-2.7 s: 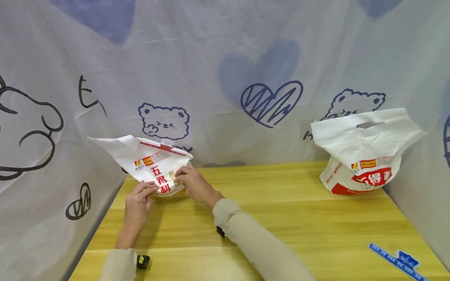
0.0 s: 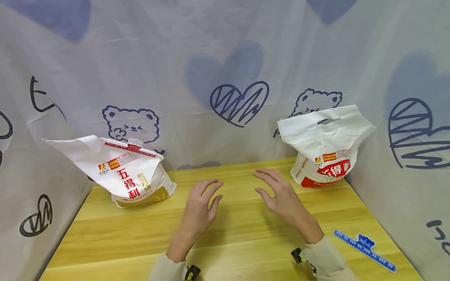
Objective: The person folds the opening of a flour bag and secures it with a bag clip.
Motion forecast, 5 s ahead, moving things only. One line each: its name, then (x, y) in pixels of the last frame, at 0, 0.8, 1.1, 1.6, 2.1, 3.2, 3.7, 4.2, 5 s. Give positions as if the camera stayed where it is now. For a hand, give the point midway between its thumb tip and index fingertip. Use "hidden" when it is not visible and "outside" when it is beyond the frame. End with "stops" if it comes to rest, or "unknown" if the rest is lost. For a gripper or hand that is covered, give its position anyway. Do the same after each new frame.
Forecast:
white flour bag with red label: (326, 150) (326, 150) (326, 150) (326, 150) (326, 149) (324, 150) (319, 152) (301, 158) (277, 164)
left hand: (222, 186) (267, 184) (287, 183) (312, 179) (324, 179) (324, 172) (321, 174) (303, 178) (281, 186)
right hand: (252, 180) (299, 178) (314, 174) (334, 171) (344, 173) (338, 168) (334, 171) (318, 176) (297, 185)

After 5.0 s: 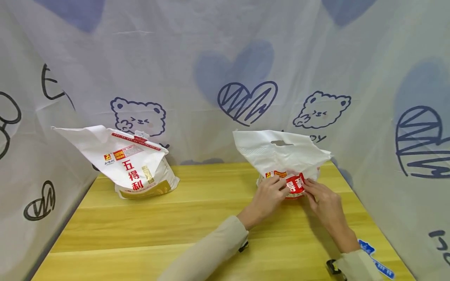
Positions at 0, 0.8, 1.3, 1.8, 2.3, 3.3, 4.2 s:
white flour bag with red label: (280, 165) (265, 170) (248, 172) (233, 174) (222, 177) (218, 174) (225, 177)
left hand: (283, 187) (262, 191) (248, 195) (234, 199) (220, 202) (216, 195) (223, 143)
right hand: (299, 187) (281, 192) (268, 195) (255, 197) (243, 200) (242, 194) (253, 161)

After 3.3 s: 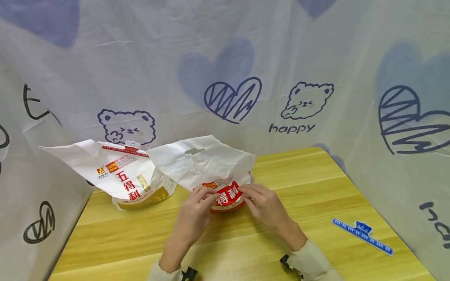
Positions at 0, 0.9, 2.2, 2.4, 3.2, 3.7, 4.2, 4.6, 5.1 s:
left hand: (213, 195) (215, 143) (210, 155) stops
right hand: (238, 191) (246, 158) (243, 161) (245, 160) (255, 163) (282, 174) (304, 186) (324, 201) (344, 215)

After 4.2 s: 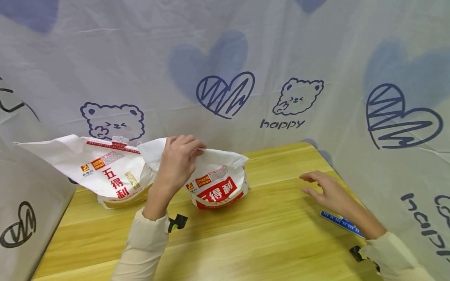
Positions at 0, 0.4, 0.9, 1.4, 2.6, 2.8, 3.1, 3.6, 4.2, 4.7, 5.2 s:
blue bag clip: (345, 224) (345, 224) (345, 224) (342, 223) (320, 196) (315, 191) (306, 185) (301, 177) (297, 165) (283, 155) (271, 148)
right hand: (296, 181) (314, 195) (332, 208) (334, 216) (322, 195) (319, 190) (313, 183) (307, 174) (298, 162) (286, 153) (275, 149)

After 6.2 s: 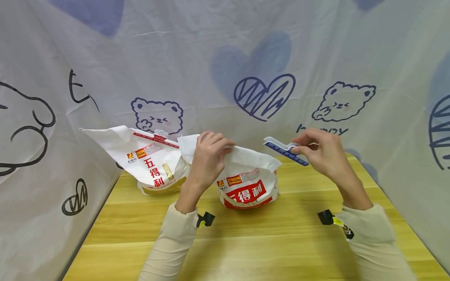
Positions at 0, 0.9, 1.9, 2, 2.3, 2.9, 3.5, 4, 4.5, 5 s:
white flour bag with red label: (243, 173) (242, 173) (242, 173) (242, 173) (241, 173) (239, 171) (239, 171) (239, 171) (239, 171) (236, 165)
blue bag clip: (287, 151) (260, 153) (252, 158) (252, 157) (252, 156) (253, 155) (253, 155) (253, 155) (253, 158) (249, 150)
left hand: (231, 146) (230, 146) (231, 144) (231, 144) (231, 145) (227, 156) (236, 191) (240, 197) (240, 194) (235, 188)
right hand: (288, 147) (263, 146) (254, 152) (254, 152) (253, 151) (263, 157) (268, 183) (262, 194) (259, 192) (256, 182)

